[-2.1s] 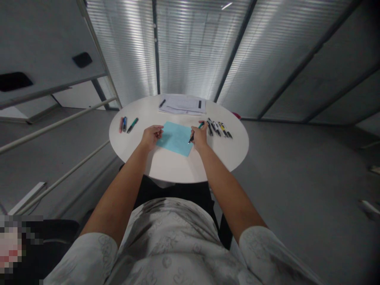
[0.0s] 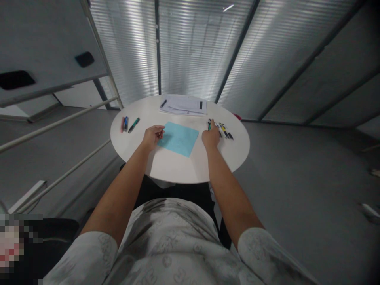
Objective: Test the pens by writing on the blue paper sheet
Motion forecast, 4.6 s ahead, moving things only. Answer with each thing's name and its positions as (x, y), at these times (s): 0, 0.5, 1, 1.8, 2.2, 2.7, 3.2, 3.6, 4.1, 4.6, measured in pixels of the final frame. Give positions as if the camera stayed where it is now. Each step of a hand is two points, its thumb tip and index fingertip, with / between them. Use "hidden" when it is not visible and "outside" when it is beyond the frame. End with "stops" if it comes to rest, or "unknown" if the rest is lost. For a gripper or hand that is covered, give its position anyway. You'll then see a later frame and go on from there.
green pen with black grip: (210, 128) (212, 131) (212, 131) (216, 134) stops
green pen with black grip: (134, 125) (134, 125) (134, 125) (134, 125) (134, 125) (134, 125) (134, 125) (138, 123) (138, 125) (152, 126)
left hand: (162, 130)/(163, 129) (162, 131)/(164, 129) (163, 131)/(164, 129) (163, 131)/(164, 129) (159, 130)/(163, 130) (147, 128)/(142, 121) (138, 134)/(131, 129) (135, 133)/(134, 129) (133, 132)/(134, 133) unknown
right hand: (209, 132)/(213, 120) (216, 134)/(216, 125) (217, 135)/(216, 128) (211, 133)/(211, 129) (194, 134)/(189, 130) (189, 137)/(184, 136) stops

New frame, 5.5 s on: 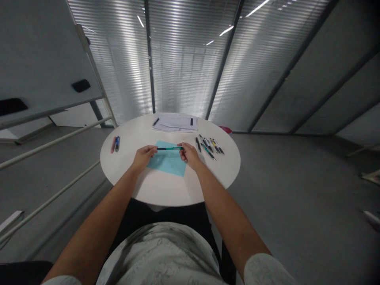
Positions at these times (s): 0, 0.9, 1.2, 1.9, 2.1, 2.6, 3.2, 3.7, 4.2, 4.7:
left hand: (157, 150)/(158, 149) (156, 149)/(155, 150) (156, 149)/(155, 150) (156, 149)/(155, 149) (155, 147)/(155, 150) (156, 148)/(155, 150) (155, 148)/(154, 150) (155, 148)/(154, 149) (155, 148)/(154, 150) (153, 146)/(151, 152)
right hand: (181, 142)/(178, 146) (179, 146)/(177, 148) (178, 149)/(177, 148) (178, 147)/(179, 150) (178, 147)/(180, 150) (177, 150)/(178, 149) (177, 148)/(178, 150) (177, 148)/(178, 150) (176, 150)/(176, 149) (174, 152)/(175, 149)

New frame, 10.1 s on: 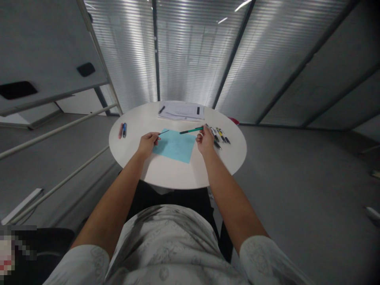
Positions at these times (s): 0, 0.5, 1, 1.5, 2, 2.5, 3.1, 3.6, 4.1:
green pen with black grip: (192, 131) (187, 135) (189, 133) (192, 129) (182, 136) stops
thin pen ink refill: (163, 132) (164, 133) (163, 133) (164, 133) (164, 134) (166, 136) (169, 138) (173, 135) (172, 139)
right hand: (205, 122)/(203, 128) (194, 125)/(194, 129) (199, 123)/(198, 127) (201, 124)/(200, 127) (185, 141)/(183, 139) (183, 140)/(181, 136) (179, 138)/(180, 141) (185, 135)/(184, 137) (182, 141)/(181, 142)

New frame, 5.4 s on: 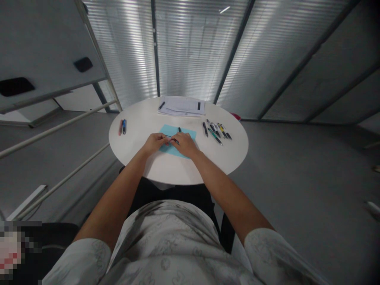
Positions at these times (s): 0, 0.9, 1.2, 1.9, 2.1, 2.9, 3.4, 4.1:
left hand: (172, 139)/(169, 143) (169, 142)/(170, 141) (169, 143)/(170, 143) (163, 136)/(164, 134) (154, 129)/(153, 128) stops
right hand: (170, 142)/(171, 142) (175, 141)/(177, 142) (175, 142)/(177, 142) (178, 139)/(177, 137) (191, 130)/(189, 131) (193, 132)/(189, 135) (190, 132)/(188, 133) (179, 139)/(178, 136)

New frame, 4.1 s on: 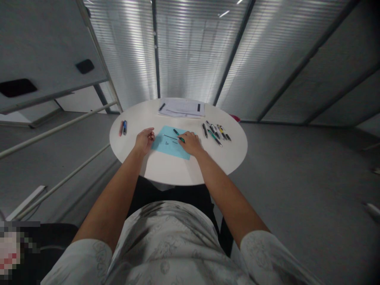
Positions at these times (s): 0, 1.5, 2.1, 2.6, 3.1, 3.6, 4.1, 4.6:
green pen with black grip: (179, 136) (187, 128) (180, 140) (181, 138) (182, 134) (180, 136) (179, 140) (180, 136)
right hand: (179, 141)/(178, 137) (189, 133)/(188, 129) (181, 142)/(177, 139) (184, 140)/(178, 138) (185, 137)/(182, 134) (183, 139)/(181, 137) (182, 142)/(177, 140) (184, 139)/(180, 136)

